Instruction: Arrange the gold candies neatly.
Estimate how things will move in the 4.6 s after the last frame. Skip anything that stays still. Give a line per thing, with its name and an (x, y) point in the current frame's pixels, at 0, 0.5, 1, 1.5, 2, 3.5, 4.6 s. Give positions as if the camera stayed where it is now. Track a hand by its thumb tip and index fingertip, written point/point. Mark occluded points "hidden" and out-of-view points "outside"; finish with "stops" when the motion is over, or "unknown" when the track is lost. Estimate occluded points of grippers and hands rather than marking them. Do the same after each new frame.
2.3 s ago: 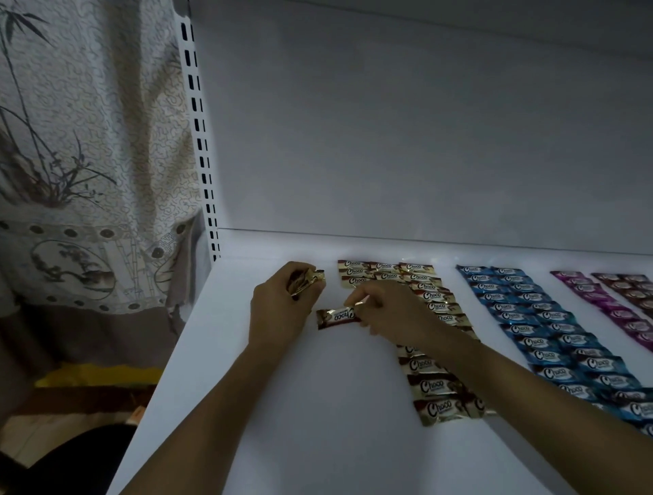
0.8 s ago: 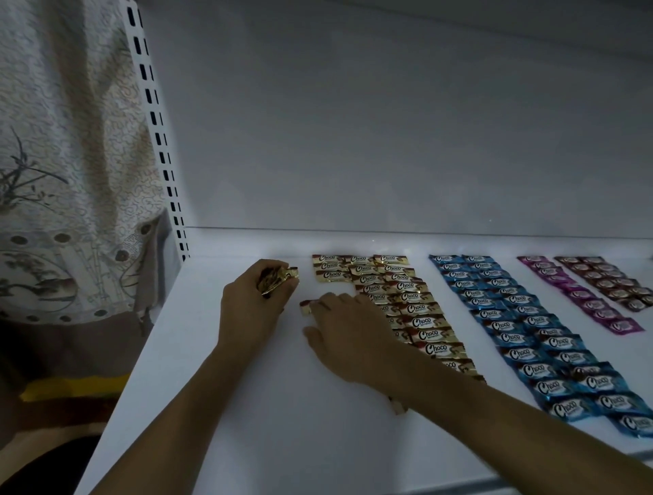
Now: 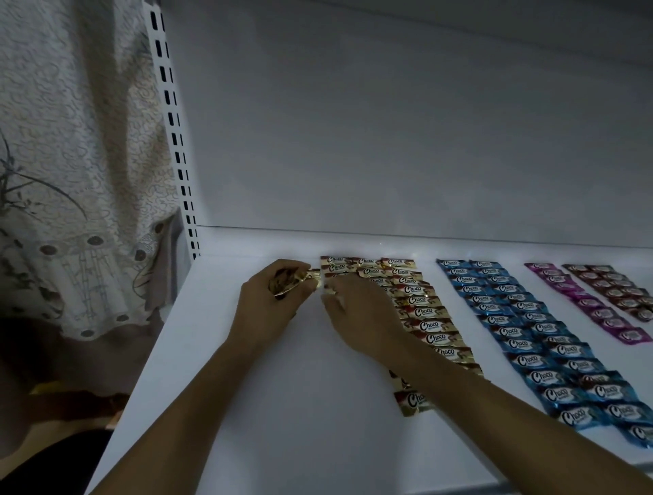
bunch of gold candies: (291, 281) (281, 278) (283, 281) (286, 282) (285, 284) (255, 275) (278, 276)
gold Choco candy: (329, 289) (333, 289) (337, 289) stops
gold Choco candy: hidden (330, 275) (341, 281) (342, 317) (339, 317) (346, 300) (346, 300)
gold Choco candy: hidden hidden hidden hidden hidden (280, 309) (336, 338)
left hand: (312, 280)/(308, 272) (305, 279)/(312, 272) (309, 285)/(319, 276) (309, 284)/(313, 276) (309, 284)/(313, 274) (269, 253)/(283, 262) (306, 271)/(309, 272)
right hand: (323, 288)/(324, 285) (338, 272)/(331, 279) (341, 287)/(345, 271) (341, 290)/(336, 282) (344, 308)/(336, 303) (285, 316)/(284, 329) (346, 329)/(344, 331)

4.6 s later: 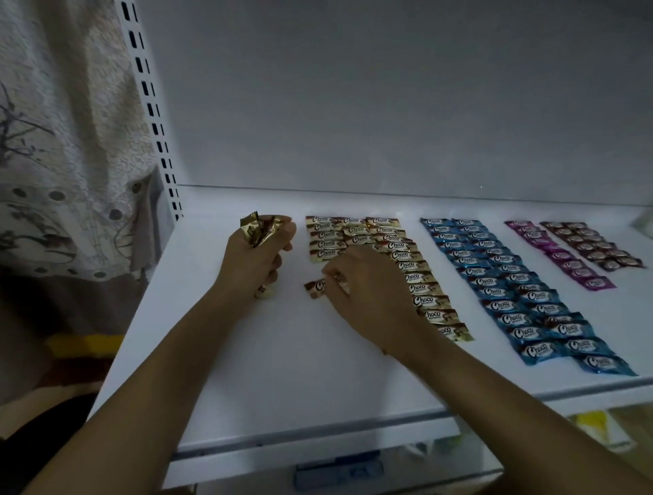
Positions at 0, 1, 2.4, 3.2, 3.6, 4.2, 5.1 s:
bunch of gold candies: (261, 230) (249, 237) (283, 243) (257, 234) (260, 234) (284, 242) (286, 253)
gold Choco candy: (320, 288) hidden hidden (331, 263) stops
gold Choco candy: hidden (274, 277) (331, 262) (325, 286) (333, 275) hidden hidden
left hand: (289, 224)/(292, 225) (254, 212)/(274, 219) (317, 264)/(319, 244) (286, 234)/(280, 231) (288, 229)/(287, 232) (319, 249)/(326, 247) (322, 266)/(320, 262)
right hand: (329, 279)/(328, 282) (283, 271)/(287, 262) (353, 247)/(344, 235) (344, 296)/(332, 288) (307, 308)/(317, 288) (326, 244)/(320, 243) (342, 231)/(335, 240)

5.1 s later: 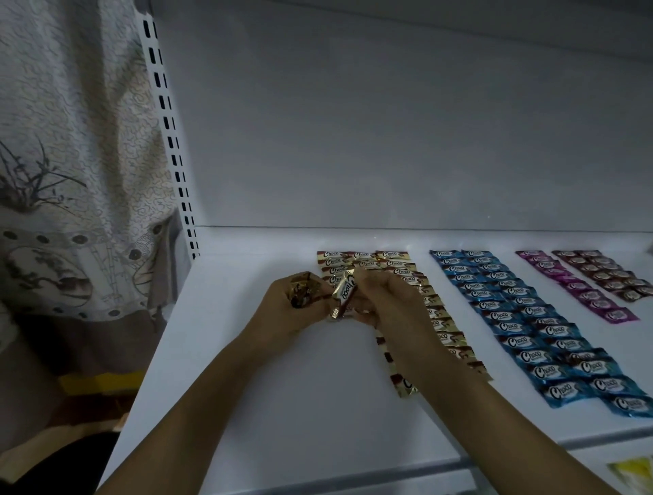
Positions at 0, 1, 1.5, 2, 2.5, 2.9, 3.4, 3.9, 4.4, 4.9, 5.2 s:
bunch of gold candies: (300, 293) (289, 273) (306, 284) (309, 290) (303, 288) (312, 297) (297, 284) (283, 272) stops
gold Choco candy: (344, 293) (346, 325) (347, 322) (347, 328) stops
gold Choco candy: hidden hidden hidden (348, 298) (358, 299) (362, 294) (342, 346) (341, 347) (351, 344) (339, 347) (332, 346)
left hand: (336, 305)/(333, 301) (314, 280)/(320, 268) (328, 282)/(338, 283) (344, 305)/(344, 299) (329, 294)/(332, 291) (339, 304)/(332, 315) (284, 254)/(299, 279) (296, 272)/(296, 273) (297, 269)/(294, 264) (305, 276)/(302, 263) (303, 274)/(299, 262)
right hand: (354, 272)/(348, 280) (327, 362)/(332, 345) (336, 348)/(331, 335) (353, 295)/(344, 286) (370, 305)/(375, 295) (379, 284)/(378, 274) (361, 323)/(349, 311) (339, 368)/(343, 353) (353, 353)/(356, 323) (347, 365)/(341, 338) (341, 340)/(331, 333)

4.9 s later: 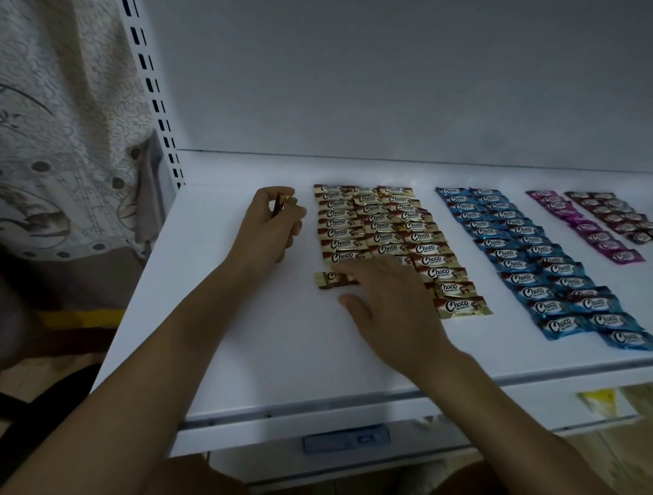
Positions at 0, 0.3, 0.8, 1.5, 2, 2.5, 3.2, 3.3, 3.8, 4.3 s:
bunch of gold candies: (283, 203) (280, 202) (281, 201) (298, 199) (304, 274) (304, 303) hidden hidden hidden hidden
gold Choco candy: hidden hidden hidden hidden (353, 270) (361, 294) (356, 292) (356, 291) (347, 300) (354, 288)
gold Choco candy: hidden hidden hidden hidden hidden hidden (284, 300) (287, 300) (294, 287) (312, 290)
left hand: (300, 204)/(296, 191) (297, 202)/(293, 189) (298, 200)/(296, 188) (305, 197)/(311, 203) (357, 285)/(346, 283) (353, 316)/(349, 293) (320, 288)/(333, 270) (325, 287)/(334, 270) (312, 273)/(310, 259) (314, 278)/(328, 271)
right hand: (343, 296)/(337, 269) (337, 272)/(327, 264) (343, 258)/(328, 257) (342, 288)/(332, 286) (382, 276)/(370, 273) (384, 294)/(375, 301) (380, 296)/(384, 291) (380, 291)/(381, 286) (359, 316)/(350, 304) (346, 322)/(340, 304)

